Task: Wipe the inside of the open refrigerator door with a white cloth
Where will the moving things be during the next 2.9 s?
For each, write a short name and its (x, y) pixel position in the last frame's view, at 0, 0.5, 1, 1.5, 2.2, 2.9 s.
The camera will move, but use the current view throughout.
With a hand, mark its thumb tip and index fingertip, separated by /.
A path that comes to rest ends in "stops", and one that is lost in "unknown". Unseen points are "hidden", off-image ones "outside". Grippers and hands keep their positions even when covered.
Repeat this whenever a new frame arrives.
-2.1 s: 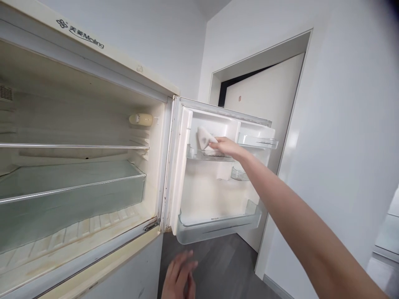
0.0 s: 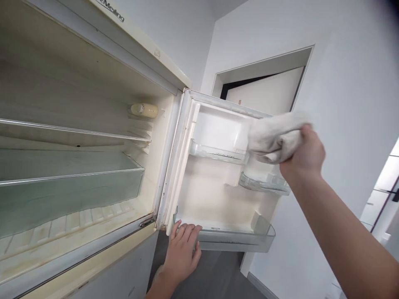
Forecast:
white cloth: (276, 138) (234, 152) (207, 145) (232, 170) (222, 171) (256, 179)
refrigerator door with clear shelves: (224, 173) (231, 175) (234, 176) (233, 175) (239, 178) (235, 178)
left hand: (198, 240)/(203, 229) (196, 240)/(202, 230) (193, 243)/(200, 232) (194, 241)/(201, 231) (190, 245)/(197, 234) (191, 244)/(198, 233)
right hand: (303, 127)/(295, 120) (213, 160)/(216, 142) (198, 164)/(188, 145) (226, 180)/(215, 170) (218, 179)/(210, 171) (246, 188)/(238, 170)

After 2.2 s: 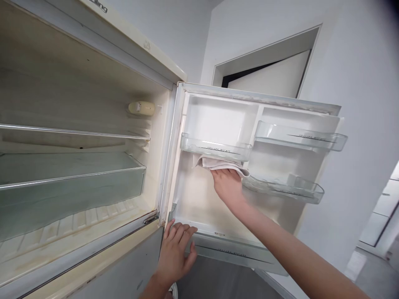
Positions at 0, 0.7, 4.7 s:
white cloth: (223, 166) (258, 173) (329, 107)
refrigerator door with clear shelves: (240, 173) (237, 173) (231, 170)
right hand: (218, 174)/(211, 167) (248, 183)/(238, 165) (358, 95)/(342, 96)

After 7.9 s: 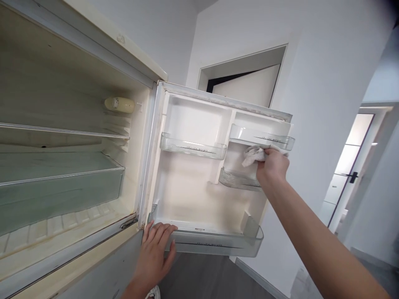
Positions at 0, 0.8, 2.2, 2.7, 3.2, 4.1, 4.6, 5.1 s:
white cloth: (257, 155) (249, 159) (233, 166) (252, 174) (245, 168) (234, 159) (264, 163) (240, 167)
right hand: (263, 151)/(269, 146) (253, 166)/(243, 159) (232, 171)/(232, 178) (258, 174)/(259, 182) unknown

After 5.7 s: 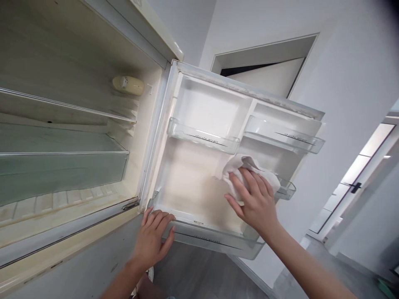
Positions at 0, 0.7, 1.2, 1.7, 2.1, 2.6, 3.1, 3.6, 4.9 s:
white cloth: (248, 173) (285, 213) (229, 190) (236, 193) (231, 191) (237, 192) (214, 188) (214, 165) (203, 161)
right hand: (229, 192)/(230, 175) (291, 206)/(304, 207) (247, 187)/(251, 185) (252, 189)/(258, 185) (247, 187)/(252, 183) (251, 189)/(257, 189) (223, 184)/(225, 181) (194, 182)/(193, 168) (186, 174)/(191, 158)

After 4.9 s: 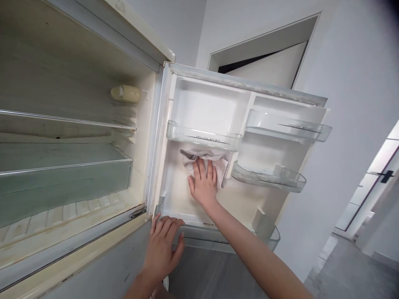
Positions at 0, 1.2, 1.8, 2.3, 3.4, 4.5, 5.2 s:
white cloth: (206, 163) (192, 171) (204, 166) (175, 195) (212, 188) (252, 194) (243, 215)
right hand: (190, 177)/(193, 161) (187, 182)/(185, 168) (194, 177)/(193, 163) (179, 210)/(170, 201) (222, 198)/(214, 187) (273, 202)/(262, 190) (256, 220)/(255, 225)

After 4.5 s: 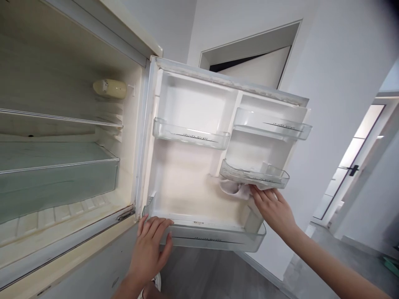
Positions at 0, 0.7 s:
white cloth: (240, 189) (233, 210)
right hand: (259, 196)/(249, 186) (244, 214)/(244, 218)

